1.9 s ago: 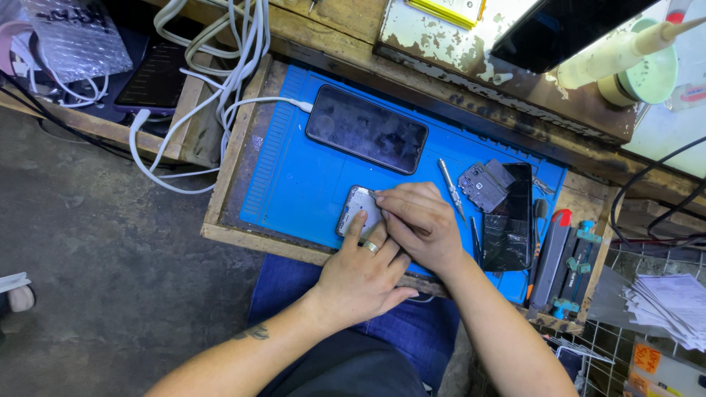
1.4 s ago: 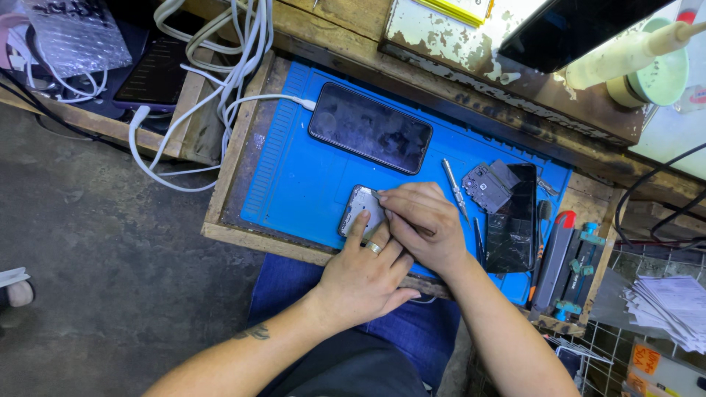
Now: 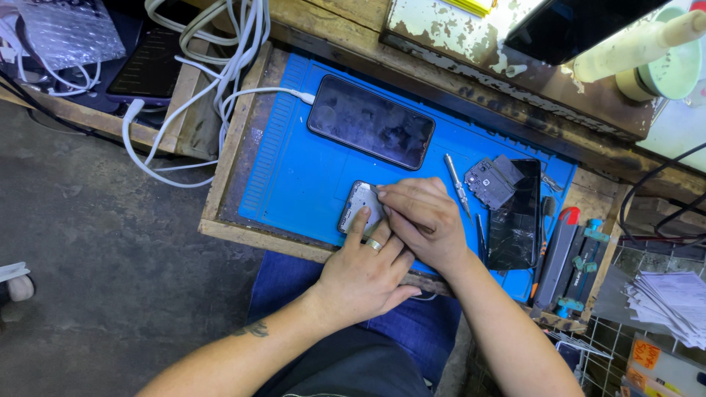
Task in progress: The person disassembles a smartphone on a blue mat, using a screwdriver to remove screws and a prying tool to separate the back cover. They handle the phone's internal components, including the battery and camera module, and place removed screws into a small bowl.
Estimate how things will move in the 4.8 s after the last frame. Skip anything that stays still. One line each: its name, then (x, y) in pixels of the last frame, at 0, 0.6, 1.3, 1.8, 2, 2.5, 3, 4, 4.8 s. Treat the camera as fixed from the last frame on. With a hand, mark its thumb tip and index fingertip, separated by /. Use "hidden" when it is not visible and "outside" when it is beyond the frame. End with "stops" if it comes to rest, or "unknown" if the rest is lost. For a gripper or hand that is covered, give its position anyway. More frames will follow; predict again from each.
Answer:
silver phone frame: (381, 219) (380, 219) (379, 219) (379, 218) (378, 219) (379, 218) (381, 220) (403, 230) (388, 270)
brown-handled scraping tool: (409, 218) (410, 218) (405, 215) (405, 214) (402, 212) (404, 214) (407, 212) (423, 201) (418, 242)
left hand: (413, 295)/(409, 245) (412, 294)/(407, 248) (411, 295)/(408, 245) (411, 296)/(409, 246) (411, 296)/(407, 248) (411, 296)/(409, 246) (413, 296)/(410, 247) (391, 253)/(396, 227) (363, 294)/(376, 249)
right hand: (390, 209)/(383, 195) (389, 209)/(383, 195) (384, 208)/(379, 194) (384, 207)/(378, 192) (379, 204)/(374, 189) (383, 205)/(378, 190) (386, 201)/(383, 188) (403, 198)/(394, 184) (396, 237)/(398, 227)

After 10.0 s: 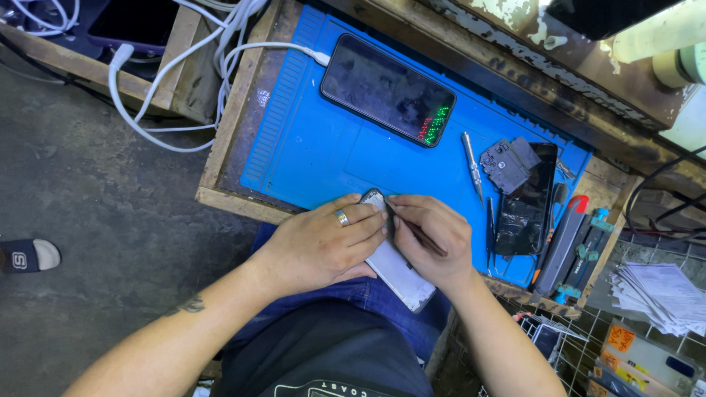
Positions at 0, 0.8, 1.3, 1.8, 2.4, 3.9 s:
brown-handled scraping tool: (419, 234) (419, 230) (413, 227) (420, 234) (421, 234) (412, 219)
right hand: (394, 217)/(399, 210) (392, 213)/(397, 207) (387, 211)/(390, 202) (393, 219)/(397, 213) (393, 218)/(398, 211) (385, 208)/(384, 203)

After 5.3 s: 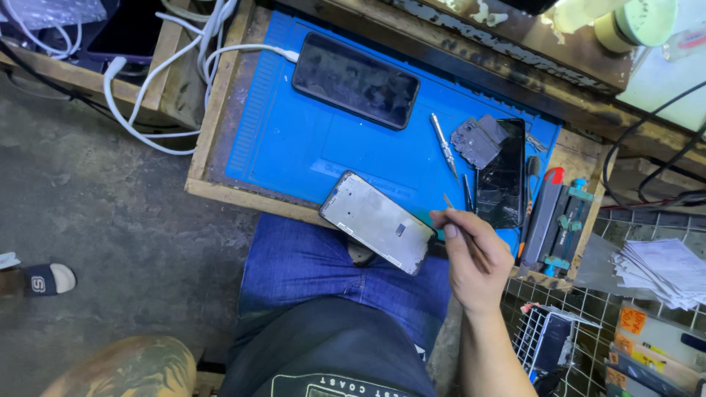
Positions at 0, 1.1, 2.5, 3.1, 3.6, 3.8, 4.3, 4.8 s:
silver phone frame: (377, 223) (407, 190) (393, 187) stops
brown-handled scraping tool: (468, 238) (475, 218) (517, 71) (499, 91) (492, 95) (481, 98) (413, 141) (382, 152)
purple-edged smartphone: (124, 29) (124, 29) (124, 29) (124, 29) (116, 42) (89, 104) (241, 238) (293, 217)
left hand: (363, 357)/(350, 311) (397, 222)/(411, 167) (474, 106)/(447, 113) (119, 9)/(80, 9) (106, 19)/(90, 45) (95, 74)/(92, 93) (250, 209)/(252, 190) (310, 201)/(287, 158)
right hand: (450, 227)/(449, 210) (443, 220)/(473, 180) (498, 54)/(488, 57) (486, 66)/(476, 73) (471, 76)/(467, 85) (456, 82)/(454, 88) (381, 150)/(365, 132) (348, 175)/(336, 153)

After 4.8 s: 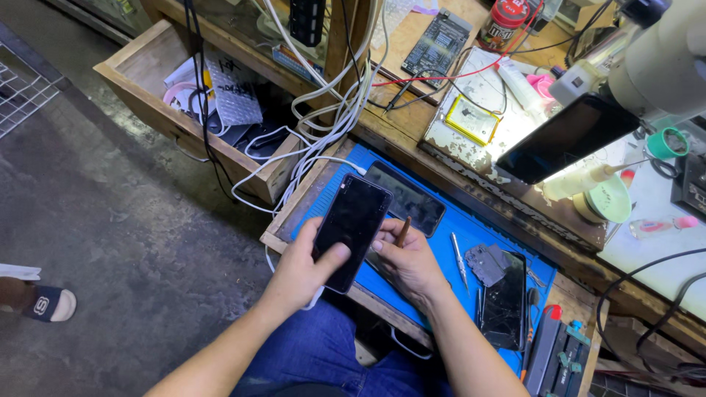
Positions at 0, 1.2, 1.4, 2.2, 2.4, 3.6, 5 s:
purple-edged smartphone: (350, 233) (359, 222) (360, 221) (359, 219) (358, 219) (240, 134) (254, 116)
left hand: (346, 248)/(336, 219) (369, 273)/(332, 210) (370, 273)/(327, 208) (368, 270)/(325, 207) (368, 270)/(324, 206) (251, 170)/(209, 136) (259, 138)/(231, 112)

